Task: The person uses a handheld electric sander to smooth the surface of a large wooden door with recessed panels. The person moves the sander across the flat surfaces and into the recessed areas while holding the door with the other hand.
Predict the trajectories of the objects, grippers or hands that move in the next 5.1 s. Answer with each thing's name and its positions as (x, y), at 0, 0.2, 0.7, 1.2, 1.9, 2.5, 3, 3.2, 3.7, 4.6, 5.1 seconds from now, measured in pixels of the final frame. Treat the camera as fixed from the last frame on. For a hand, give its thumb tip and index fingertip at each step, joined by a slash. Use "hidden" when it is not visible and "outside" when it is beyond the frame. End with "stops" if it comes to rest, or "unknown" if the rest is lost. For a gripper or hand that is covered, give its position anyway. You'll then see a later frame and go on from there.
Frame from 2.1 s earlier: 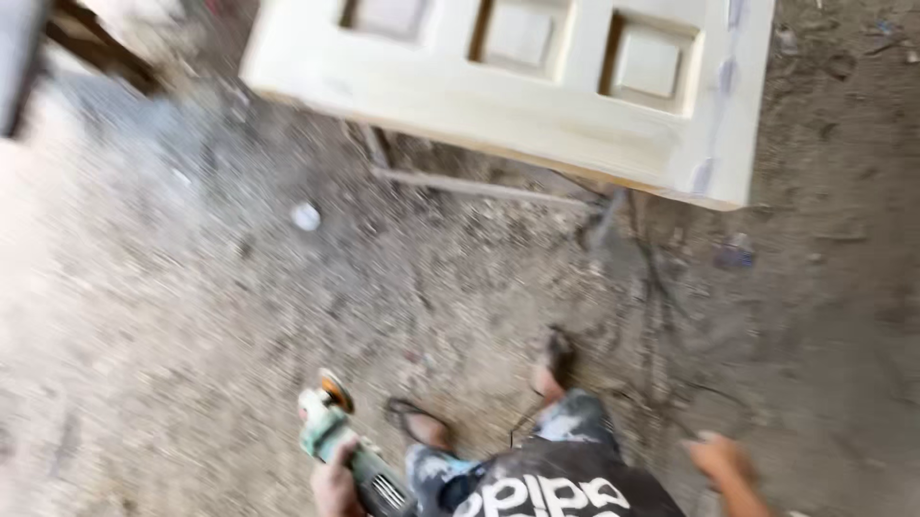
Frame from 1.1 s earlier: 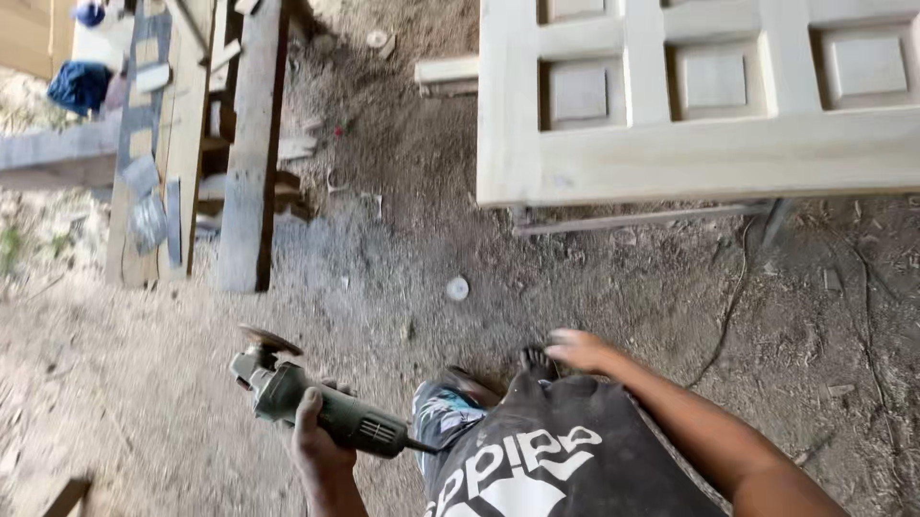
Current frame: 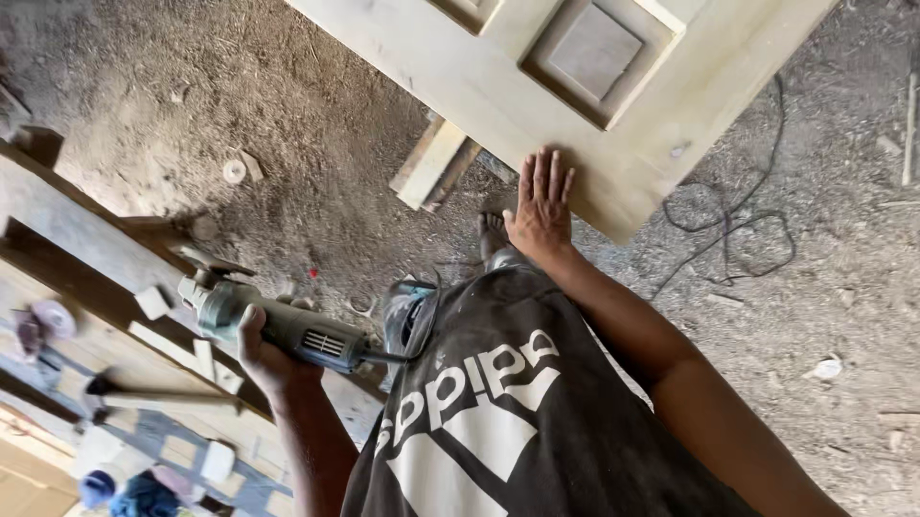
green electric disc sander: (262, 322) (216, 272) (120, 321) (413, 136) (542, 75) (254, 178) (582, 90) (628, 99) (609, 80) (251, 212) (313, 200)
black power cord: (402, 360) (366, 326) (396, 346) (613, 294) (684, 221) (540, 195) (713, 162) (730, 159) (703, 110) (558, 298) (561, 278)
left hand: (256, 313)/(268, 292) (205, 254)/(220, 238) (124, 272)/(140, 265) (439, 154)/(398, 140) (560, 98)/(517, 87) (289, 181)/(240, 161) (608, 114)/(556, 107) (646, 114)/(592, 108) (611, 100)/(576, 97) (276, 221)/(229, 218) (335, 213)/(311, 205)
right hand: (508, 216)/(534, 161) (440, 226)/(444, 181) (444, 301)/(458, 284) (638, 249)/(647, 255) (662, 104)/(670, 97) (577, 129)/(592, 79) (702, 139)/(726, 105) (724, 138)/(747, 107) (676, 67)/(693, 38) (573, 273)/(588, 260) (555, 263)/(579, 266)

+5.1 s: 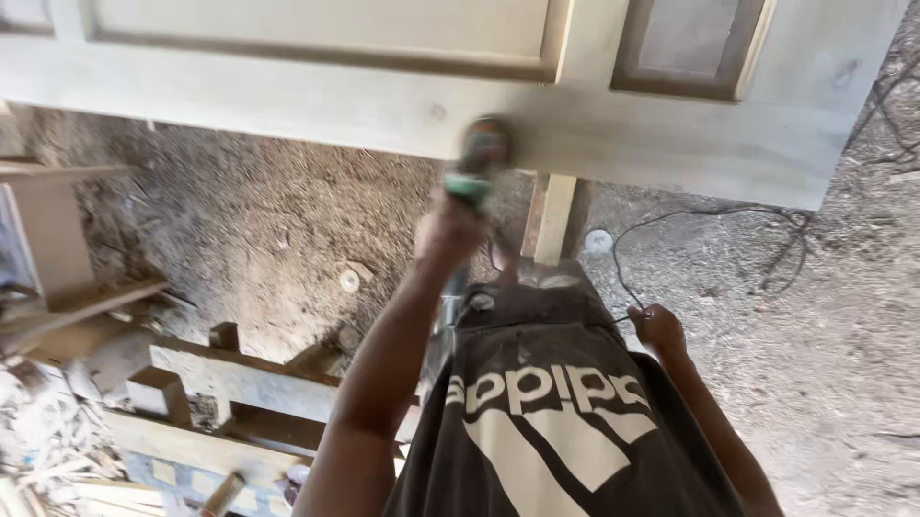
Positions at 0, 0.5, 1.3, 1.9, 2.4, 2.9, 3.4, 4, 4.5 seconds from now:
green electric disc sander: (467, 190) (425, 153) (217, 119) (252, 103) (415, 178) (93, 140) (14, 88) (145, 98) (196, 130)
black power cord: (621, 317) (627, 307) (430, 281) (422, 283) (451, 295) (336, 257) (141, 208) (207, 226) (230, 190)
left hand: (481, 213)/(463, 190) (448, 162)/(415, 99) (241, 137)/(213, 117) (270, 119)/(245, 87) (402, 206)/(405, 169) (111, 150)/(92, 131) (41, 107)/(33, 98) (162, 118)/(145, 91) (195, 152)/(194, 127)
right hand: (624, 306)/(642, 315) (618, 308)/(631, 320) (450, 279)/(464, 278) (430, 273)/(445, 269) (449, 282)/(465, 276) (348, 250)/(365, 245) (237, 161)/(249, 171) (214, 144)/(225, 151) (315, 196)/(322, 201)

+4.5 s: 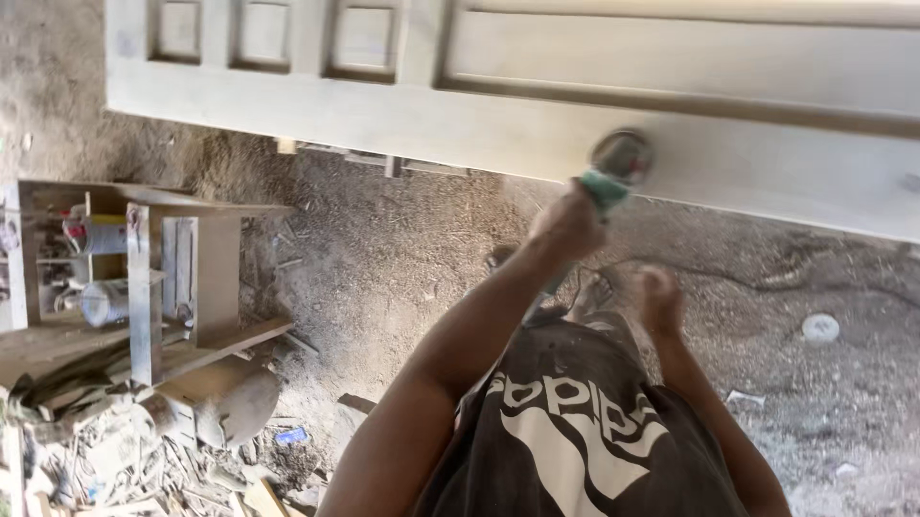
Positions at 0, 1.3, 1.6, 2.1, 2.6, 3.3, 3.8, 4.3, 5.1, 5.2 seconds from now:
green electric disc sander: (601, 192) (281, 156) (305, 157) (220, 132) (85, 98) (304, 116) (316, 127) (97, 86) (113, 117) (136, 119)
black power cord: (632, 263) (328, 279) (410, 241) (308, 248) (199, 185) (357, 158) (357, 202) (188, 178) (212, 181) (214, 194)
left hand: (599, 217)/(588, 188) (292, 170)/(279, 160) (313, 175)/(299, 160) (236, 152)/(220, 145) (106, 104)/(92, 111) (308, 133)/(304, 126) (314, 144)/(309, 131) (114, 95)/(109, 99) (127, 118)/(117, 101) (154, 122)/(143, 100)
right hand: (644, 269)/(637, 274) (543, 117)/(613, 104) (544, 121)/(614, 107) (499, 125)/(560, 110) (369, 105)/(414, 77) (473, 136)/(521, 110) (471, 118)/(531, 105) (320, 111)/(349, 73) (317, 120)/(348, 85) (331, 120)/(367, 89)

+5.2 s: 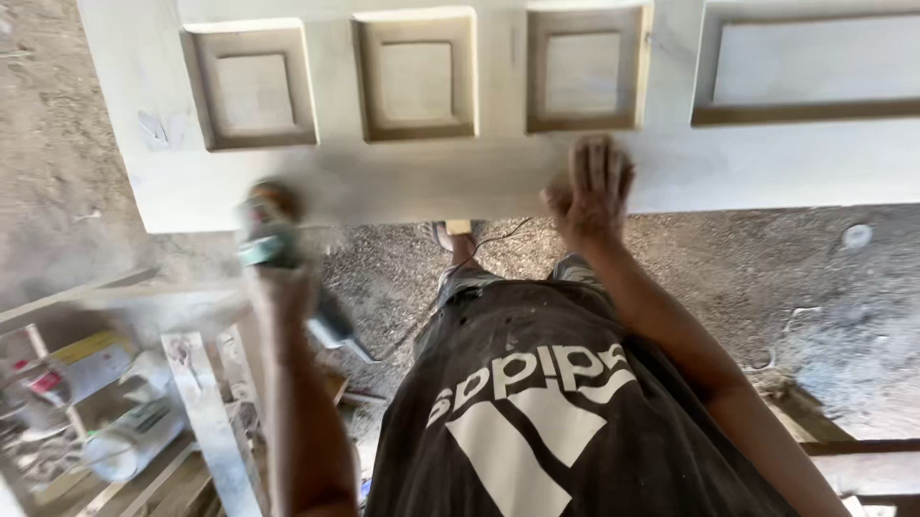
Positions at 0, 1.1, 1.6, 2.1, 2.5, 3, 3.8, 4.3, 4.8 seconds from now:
green electric disc sander: (276, 258) (473, 252) (440, 236) (708, 213) outside outside outside outside outside
black power cord: (417, 325) (617, 257) (522, 340) (789, 255) outside hidden hidden hidden hidden
left hand: (303, 256)/(273, 230) (502, 266)/(469, 249) (461, 231)/(455, 219) (737, 228)/(703, 195) outside outside outside outside outside
right hand: (547, 195)/(585, 148) (799, 202)/(855, 192) (648, 182)/(678, 139) outside outside outside outside outside outside

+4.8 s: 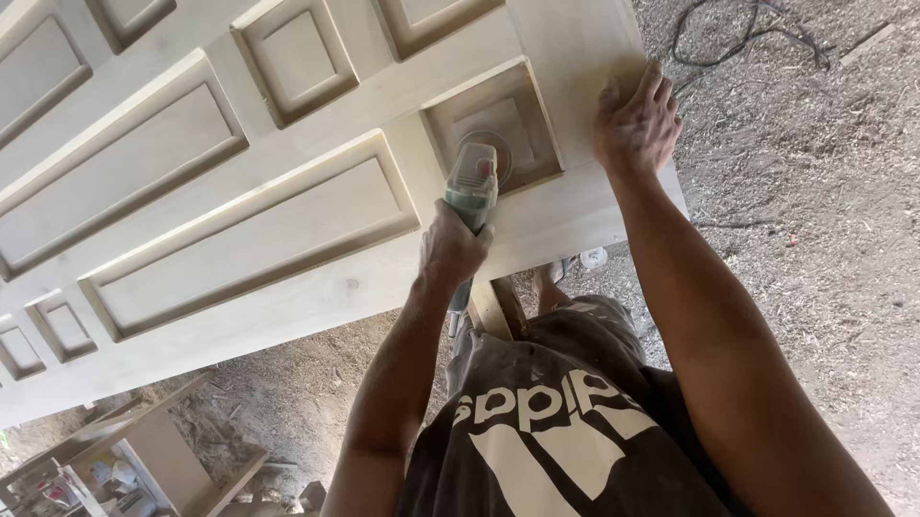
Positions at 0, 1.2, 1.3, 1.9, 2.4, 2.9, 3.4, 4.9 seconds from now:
green electric disc sander: (469, 204) (399, 13) (401, 20) outside outside (407, 24) outside outside
black power cord: hidden (418, 245) (417, 244) (420, 235) (416, 230) (409, 247) (366, 190) (349, 161)
left hand: (489, 225)/(455, 208) (419, 37)/(383, 24) (420, 42)/(385, 29) (432, 23)/(392, 8) (426, 18)/(384, 4) (429, 49)/(395, 31) outside outside
right hand: (611, 76)/(661, 58) (589, 40)/(654, 14) (590, 37)/(654, 10) (588, 40)/(652, 12) (586, 41)/(652, 14) (587, 34)/(654, 2) (479, 6)/outside outside

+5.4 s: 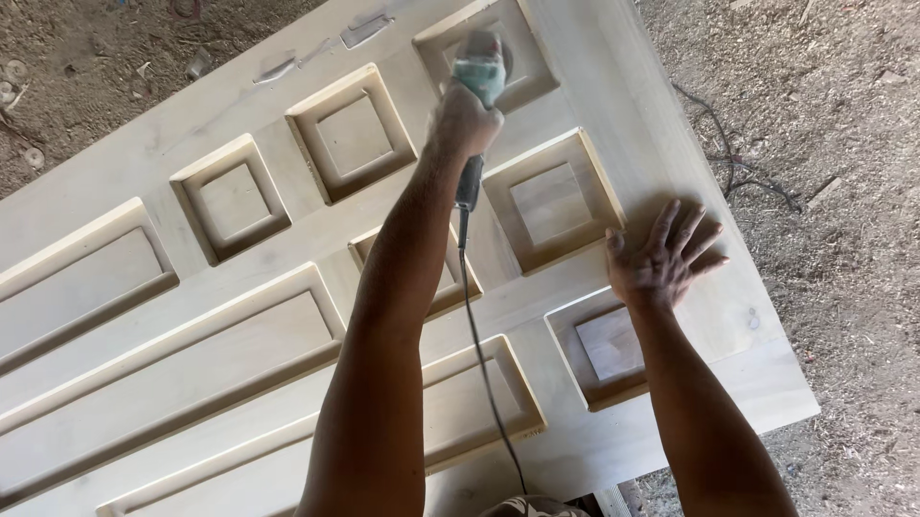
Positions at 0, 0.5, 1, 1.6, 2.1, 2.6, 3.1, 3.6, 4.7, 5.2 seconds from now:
green electric disc sander: (477, 89) (402, 149) (341, 152) (330, 157) (342, 159) (331, 163) (333, 210) (388, 325) (386, 299) (397, 336)
black power cord: (486, 379) (431, 412) (429, 411) (422, 408) (420, 406) (412, 414) (389, 442) outside (390, 507) outside
left hand: (491, 117)/(460, 92) (417, 167)/(387, 151) (365, 171)/(328, 162) (360, 178)/(323, 167) (365, 179)/(329, 167) (354, 183)/(322, 168) (361, 230)/(329, 216) (403, 334)/(370, 317) (408, 313)/(369, 297) (418, 355)/(384, 344)

